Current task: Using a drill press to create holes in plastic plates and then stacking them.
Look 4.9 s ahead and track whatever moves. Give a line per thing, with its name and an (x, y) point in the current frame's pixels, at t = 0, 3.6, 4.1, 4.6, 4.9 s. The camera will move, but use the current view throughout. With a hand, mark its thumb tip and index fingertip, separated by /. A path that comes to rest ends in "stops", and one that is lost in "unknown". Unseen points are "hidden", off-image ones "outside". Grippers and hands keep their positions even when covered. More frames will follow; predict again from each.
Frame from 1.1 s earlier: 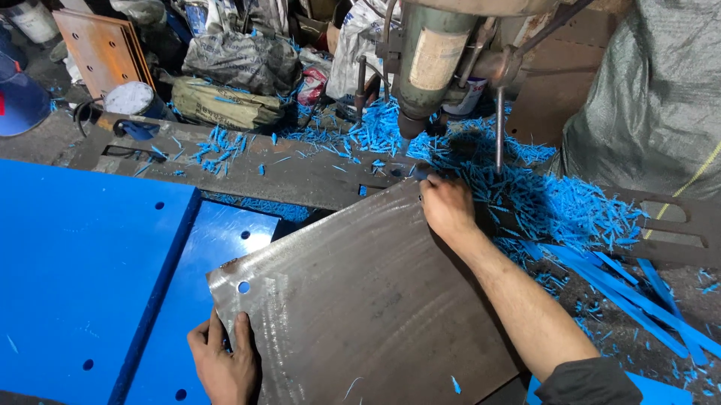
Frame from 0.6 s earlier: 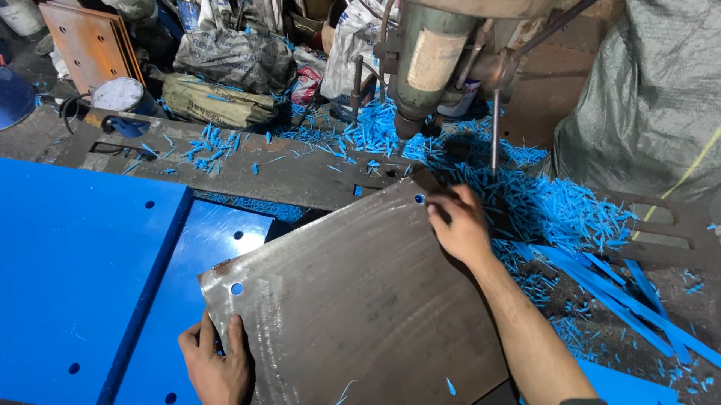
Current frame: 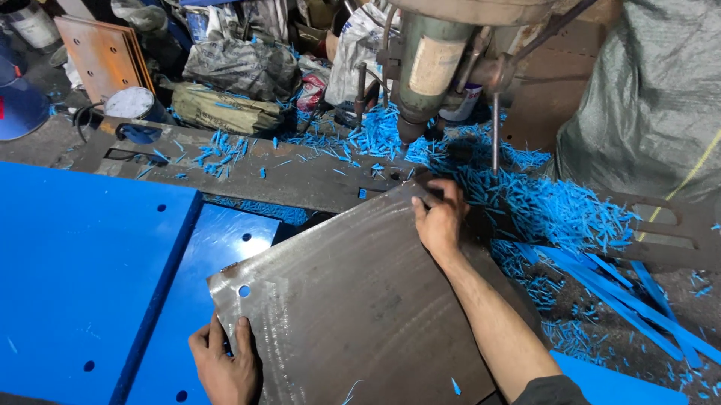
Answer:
steel template plate with corner holes: (363, 313) (393, 282) stops
left hand: (243, 323)/(217, 317) (415, 194)/(369, 154) (418, 188)/(371, 152) stops

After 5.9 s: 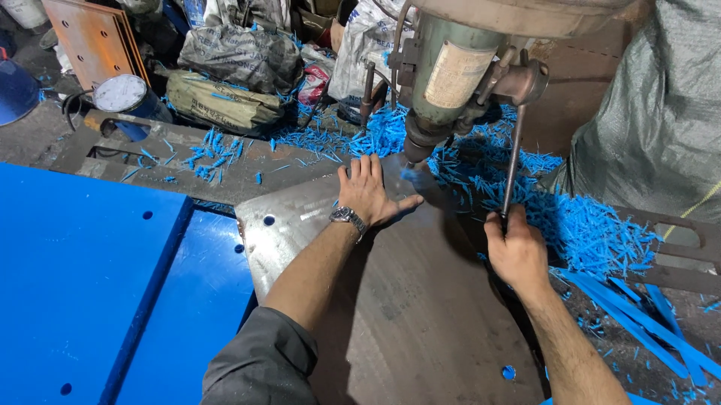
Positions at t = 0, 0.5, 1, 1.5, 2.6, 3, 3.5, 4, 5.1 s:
steel template plate with corner holes: (391, 296) (389, 296) (389, 297) (390, 298) (392, 294) (393, 287) (394, 275) (395, 265) (396, 256)
drill press feed handle: (523, 99) (524, 99) (526, 100) (528, 100) (526, 97) (525, 95) (516, 102) (513, 113) (486, 136)
right hand: (488, 220)/(501, 221) (489, 217)/(503, 221) (485, 215)/(499, 219) (480, 210)/(494, 213) (477, 191)/(493, 188) (474, 172)/(490, 168) (470, 159)/(485, 153) (469, 146)/(491, 136) (476, 124)/(475, 122)

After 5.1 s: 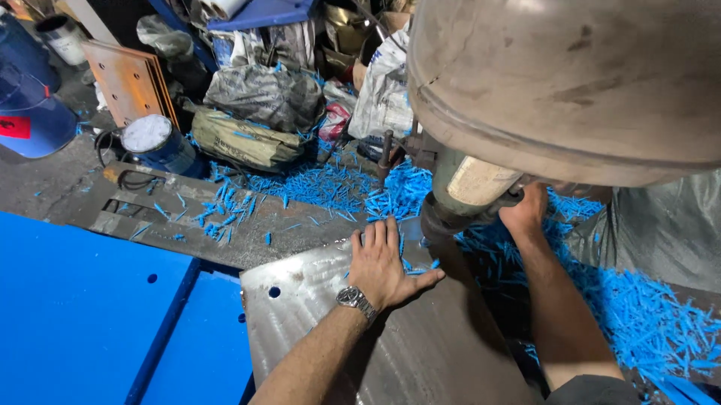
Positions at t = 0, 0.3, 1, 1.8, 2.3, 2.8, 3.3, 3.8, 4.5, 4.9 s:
steel template plate with corner holes: (406, 343) (406, 347) (405, 342) (402, 370) (395, 373) (396, 368) (396, 365) (386, 375) (386, 375) (386, 366)
drill press feed handle: (520, 191) (528, 194) (523, 198) hidden hidden hidden (558, 213) (577, 230) (589, 236) (576, 219)
right hand: (508, 186)/(508, 183) (506, 183)/(514, 170) (538, 179)/(532, 165) unknown

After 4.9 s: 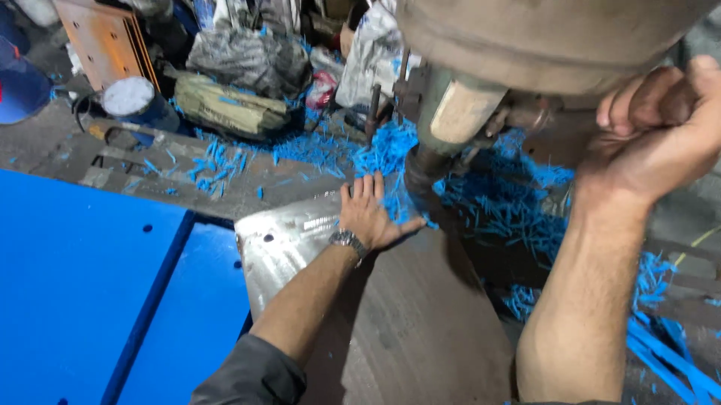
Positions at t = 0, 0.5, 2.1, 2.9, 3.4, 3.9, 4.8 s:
steel template plate with corner holes: (383, 312) (383, 302) (405, 366) (383, 334) (387, 363) (372, 392) (375, 369)
drill press feed handle: (541, 115) (537, 103) (556, 164) stops
left hand: (425, 226)/(376, 175) (425, 224)/(377, 175) (259, 348)/(240, 332) (292, 212)/(270, 197) (264, 309)/(231, 313) (230, 385)/(205, 387) (214, 352)/(208, 355)
right hand: (711, 88)/(681, 141) (680, 127)/(649, 161) outside outside outside outside outside

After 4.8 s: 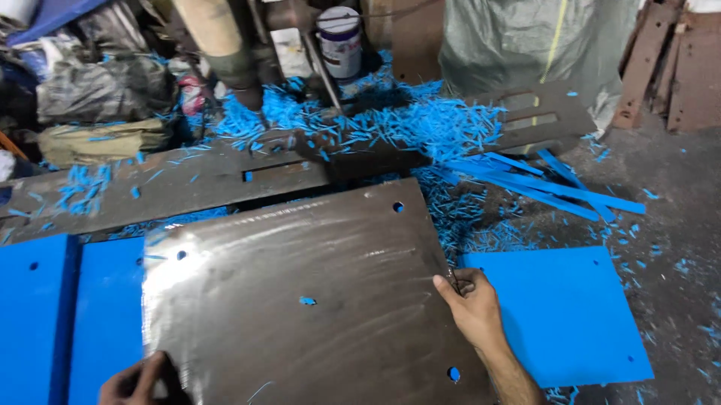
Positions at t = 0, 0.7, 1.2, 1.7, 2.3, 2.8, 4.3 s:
steel template plate with corner holes: (310, 309) (543, 153) (550, 219) (516, 221) (498, 212) stops
blue plastic plate: hidden (303, 281) (303, 281) (303, 281) (303, 281) (299, 324) (283, 355)
left hand: (155, 363)/(151, 368) (506, 178)/(478, 173) (524, 219)/(506, 209) (511, 206)/(503, 196) (439, 240)/(433, 233) (383, 222)/(395, 223) (490, 323)/(492, 304)
right hand: (439, 283)/(451, 280) (529, 224)/(516, 209) (480, 340)/(462, 338) (441, 347)/(431, 342) (453, 309)/(447, 304) (405, 334)/(418, 314) (446, 378)/(460, 334)

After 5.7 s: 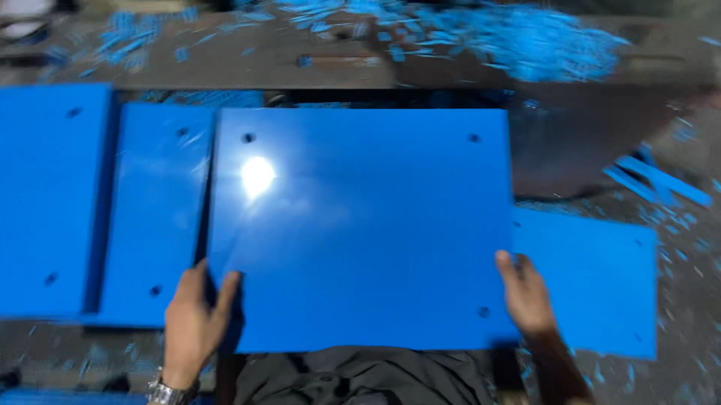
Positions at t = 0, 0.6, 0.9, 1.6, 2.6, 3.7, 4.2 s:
blue plastic plate: (363, 231) (528, 234) (636, 310) outside (619, 288) (630, 296) hidden
left hand: (233, 276)/(203, 263) (319, 229)/(301, 210) (473, 239)/(449, 218) (562, 269)/(537, 249) (399, 192)/(405, 200) (306, 219)/(312, 218) (92, 378)/(85, 374)
right hand: (500, 254)/(508, 259) (561, 298)/(555, 287) (544, 334)/(525, 337) (542, 347)/(507, 345) (538, 348)/(507, 341) unknown

